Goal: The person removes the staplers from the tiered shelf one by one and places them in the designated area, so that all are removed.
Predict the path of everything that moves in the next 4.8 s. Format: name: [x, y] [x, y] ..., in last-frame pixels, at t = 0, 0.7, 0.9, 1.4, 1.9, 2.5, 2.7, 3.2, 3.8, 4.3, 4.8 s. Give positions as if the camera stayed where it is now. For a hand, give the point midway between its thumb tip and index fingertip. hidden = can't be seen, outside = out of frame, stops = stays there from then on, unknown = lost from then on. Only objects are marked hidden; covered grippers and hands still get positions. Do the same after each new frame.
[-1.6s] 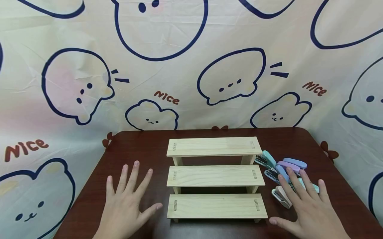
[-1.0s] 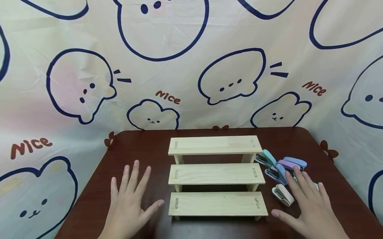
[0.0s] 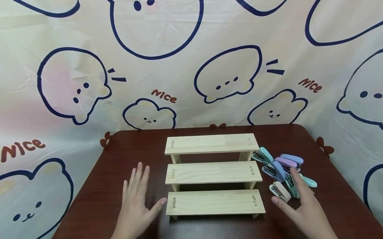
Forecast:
small pale pink stapler: [280, 192] [280, 192] [280, 192] [280, 192] [279, 190] [280, 192] [280, 191] [280, 191] [279, 190] [280, 183] [278, 175]
left hand: [154, 182] [158, 186] [161, 189] [168, 195] [171, 200] stops
right hand: [276, 180] [275, 180] [275, 180] [274, 183] [274, 187] [277, 192] [278, 193] [279, 193] [279, 190] [281, 185] [277, 175]

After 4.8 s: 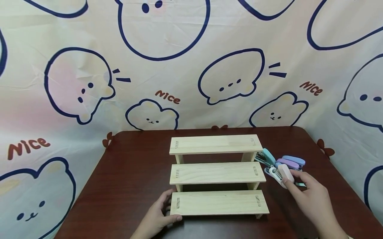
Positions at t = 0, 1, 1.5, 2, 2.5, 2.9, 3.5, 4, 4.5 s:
small pale pink stapler: [282, 175] [266, 156] [251, 148] [235, 138] [220, 136] [208, 135] [189, 134] [184, 133] [183, 134]
left hand: [176, 203] [177, 198] [177, 195] stops
right hand: [281, 175] [266, 157] [251, 148] [234, 138] [218, 135] [207, 134] [188, 134] [182, 133] [181, 133]

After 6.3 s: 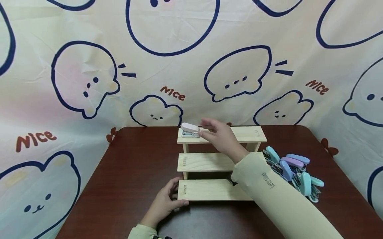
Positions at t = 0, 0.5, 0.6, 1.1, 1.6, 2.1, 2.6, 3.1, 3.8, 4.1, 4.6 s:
right hand: [196, 126] [207, 133] [209, 135] [219, 147] [232, 156] [246, 163] [258, 168] [271, 171] [283, 176] [292, 177] [300, 174]

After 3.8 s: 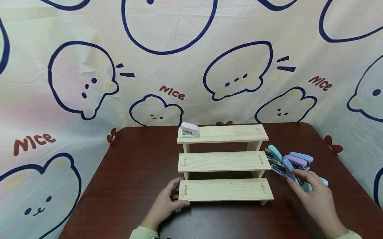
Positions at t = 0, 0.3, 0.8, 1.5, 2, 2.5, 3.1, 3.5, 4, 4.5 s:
turquoise stapler: [306, 185] [306, 185] [306, 185] [306, 185] [303, 182] [303, 183] [308, 181] [311, 174] [309, 163] [305, 157]
right hand: [285, 175] [295, 176] [303, 174] [301, 174] [299, 179] [299, 186] [306, 183] [311, 175] [310, 164] [308, 156]

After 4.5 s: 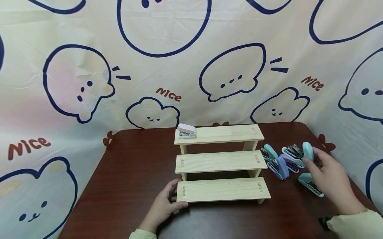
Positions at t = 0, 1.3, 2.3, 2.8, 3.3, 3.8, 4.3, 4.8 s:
turquoise stapler: [299, 154] [274, 133] [251, 132] [243, 129] [233, 129] [225, 127] [217, 127] [217, 126]
right hand: [302, 154] [277, 131] [254, 128] [245, 126] [234, 126] [225, 124] [217, 124] [217, 124]

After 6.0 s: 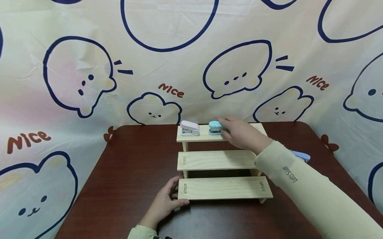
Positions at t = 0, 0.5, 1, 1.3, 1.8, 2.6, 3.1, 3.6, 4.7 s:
right hand: [215, 124] [215, 125] [217, 124] [217, 124] [223, 126] [241, 128] [251, 133] [267, 142] [278, 161]

